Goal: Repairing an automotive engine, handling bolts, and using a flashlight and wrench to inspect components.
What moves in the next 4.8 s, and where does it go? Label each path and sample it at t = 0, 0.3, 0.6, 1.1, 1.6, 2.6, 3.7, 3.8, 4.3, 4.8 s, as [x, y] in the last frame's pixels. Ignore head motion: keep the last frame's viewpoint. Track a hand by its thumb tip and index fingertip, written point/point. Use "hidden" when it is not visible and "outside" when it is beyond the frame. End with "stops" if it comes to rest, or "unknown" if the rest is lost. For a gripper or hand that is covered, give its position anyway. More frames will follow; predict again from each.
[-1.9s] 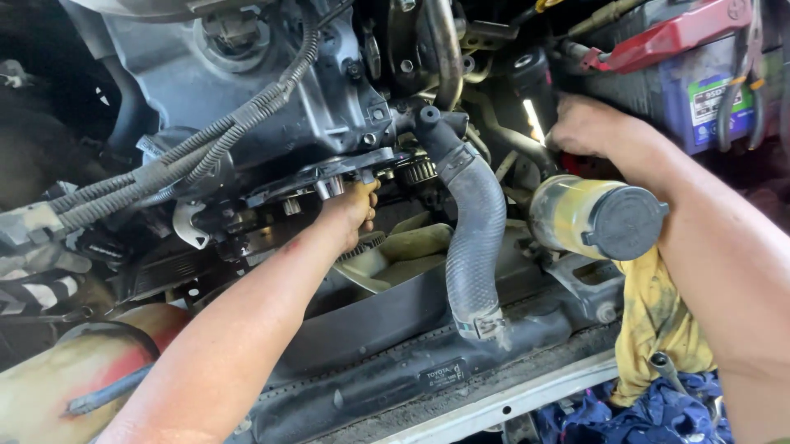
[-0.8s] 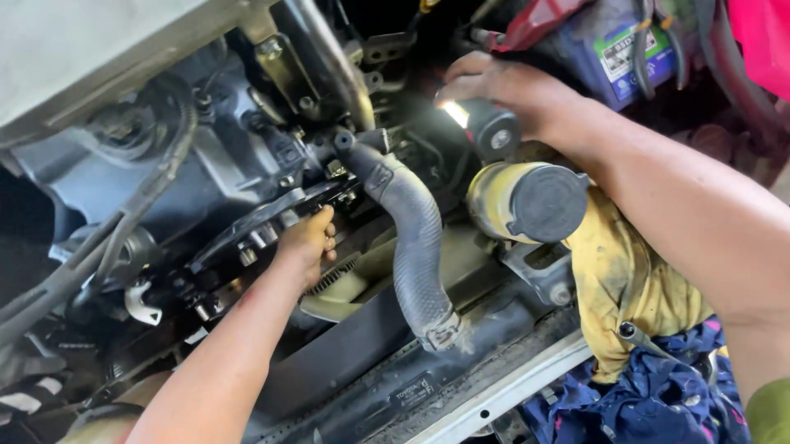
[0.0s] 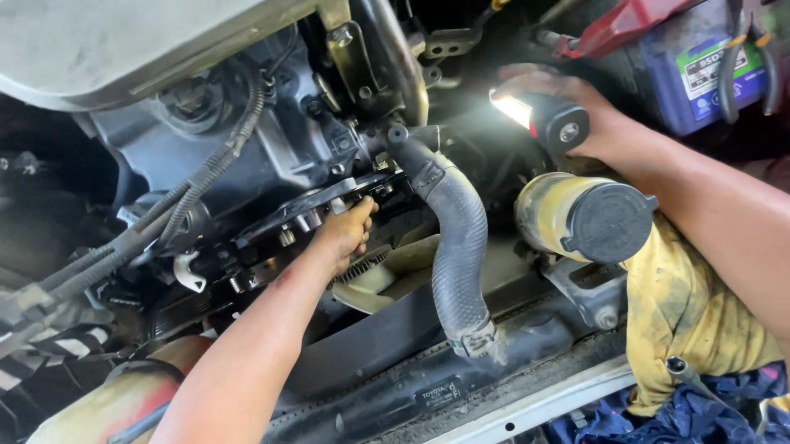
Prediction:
black and red LED work light: [543, 120] [530, 132] [532, 145] [500, 161] [472, 174] [511, 127] [521, 148] [530, 153] [532, 144] [532, 144]
left hand: [369, 200]/[377, 212] [373, 201]/[381, 215] [374, 202]/[382, 215] [379, 210]/[386, 220] [386, 210]/[388, 229] [374, 204]/[371, 226] [367, 207]/[371, 216] [370, 209]/[379, 213] [388, 222]/[383, 241] [439, 298]/[452, 214]
right hand: [522, 133]/[509, 108] [510, 137]/[492, 111] [525, 153]/[491, 120] [559, 161]/[519, 131] [516, 199]/[501, 161] [514, 147]/[520, 106] [614, 163]/[616, 138] [597, 177]/[597, 152] unknown

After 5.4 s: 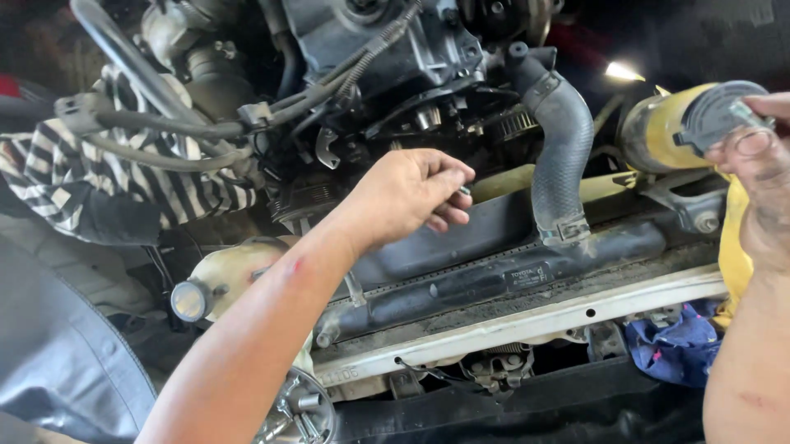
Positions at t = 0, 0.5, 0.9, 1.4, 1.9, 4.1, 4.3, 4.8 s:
short silver bolt: [750, 117] outside outside outside outside hidden outside outside
left hand: [458, 175]/[470, 179] [466, 153]/[465, 148] [507, 146]/[510, 137] [569, 118]/[572, 97] [583, 95]/[577, 94] [482, 127]/[490, 117] [483, 123]/[491, 115] [479, 121]/[488, 117]
right hand: [741, 148]/[749, 125] outside outside outside outside unknown

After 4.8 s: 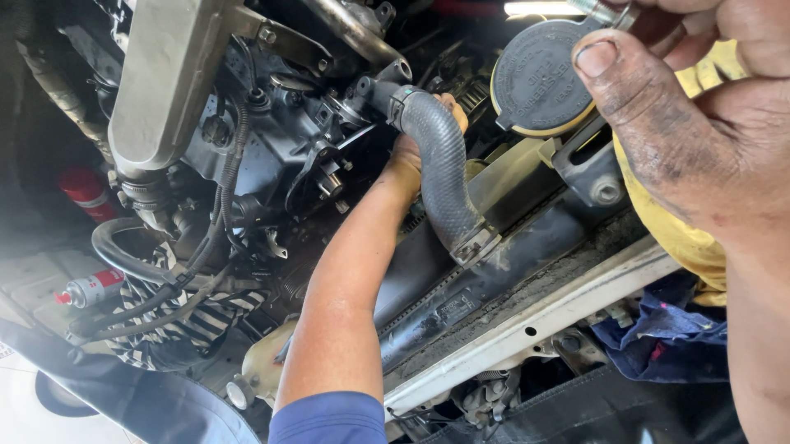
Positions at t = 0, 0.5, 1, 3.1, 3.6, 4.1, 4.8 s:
short silver bolt: [605, 12] [603, 18] [598, 11] hidden hidden [541, 20] [370, 155]
left hand: [442, 124]/[449, 115] [439, 130]/[443, 122] [432, 123]/[434, 115] [437, 163]/[436, 152] [454, 137]/[449, 127] [421, 158]/[415, 155] [344, 173]/[330, 140]
right hand: [611, 78]/[622, 34] [590, 66]/[606, 22] [584, 60]/[598, 14] unknown

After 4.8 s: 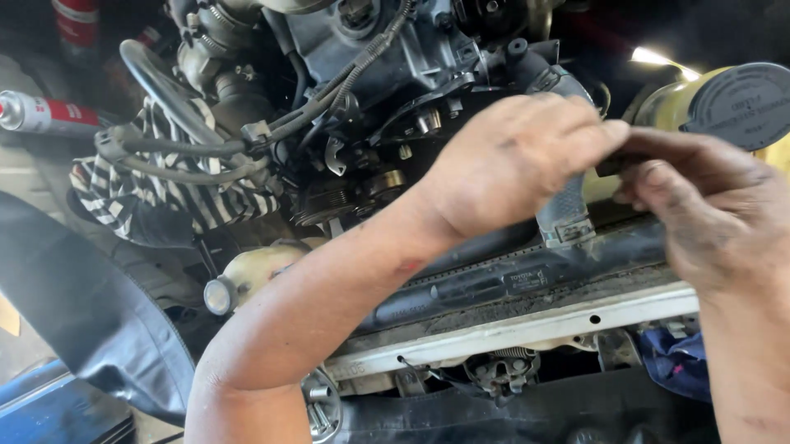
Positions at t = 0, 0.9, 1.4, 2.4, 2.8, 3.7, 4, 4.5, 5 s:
left hand: [599, 165]/[625, 132] [456, 188]/[459, 180] [484, 178]/[481, 183] [490, 163]/[485, 155] [496, 156]/[491, 147] [502, 151]/[499, 143] stops
right hand: [639, 177]/[632, 149] [691, 172]/[697, 141] [698, 170]/[719, 148] [692, 149]/[727, 106] [689, 147]/[727, 103] [681, 153]/[712, 110] [680, 153]/[714, 112] [687, 154]/[724, 109] [681, 149]/[727, 105]

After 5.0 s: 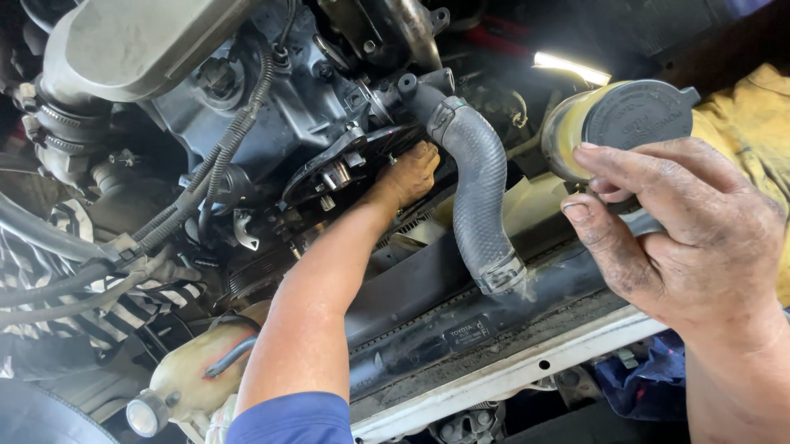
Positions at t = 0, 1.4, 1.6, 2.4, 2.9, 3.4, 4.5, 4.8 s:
left hand: [427, 174]/[423, 165] [426, 179]/[423, 166] [428, 178]/[424, 165] [433, 178]/[427, 172] [431, 177]/[423, 173] [429, 182]/[420, 178] [402, 186]/[396, 164] [413, 186]/[421, 163]
right hand: [560, 201]/[588, 155] [569, 202]/[589, 158] [568, 206]/[587, 160] [564, 205]/[579, 158] [569, 202]/[583, 155] [575, 198]/[598, 156] [588, 209]/[616, 164] [568, 234]/[590, 192]

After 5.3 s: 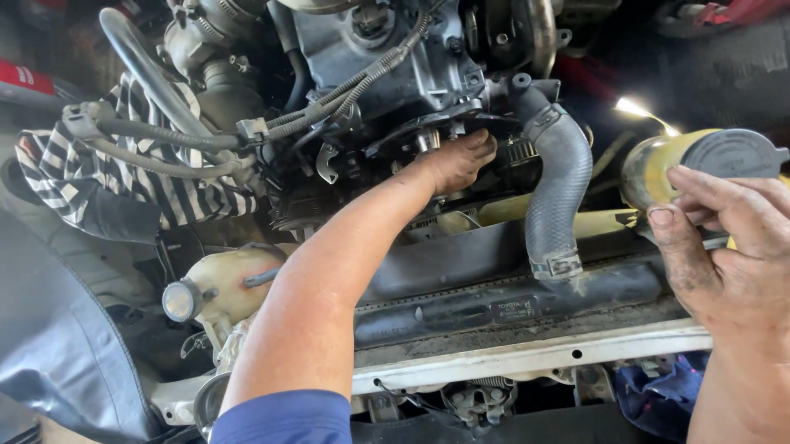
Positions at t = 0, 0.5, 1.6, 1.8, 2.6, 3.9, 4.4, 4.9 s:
left hand: [466, 169]/[469, 152] [471, 176]/[476, 164] [519, 148]/[532, 140] [521, 157]/[533, 139] [517, 156]/[523, 148] outside outside outside
right hand: [661, 215]/[679, 185] [652, 212]/[675, 184] [650, 211]/[679, 182] [650, 209]/[678, 183] [670, 215]/[710, 180] outside unknown

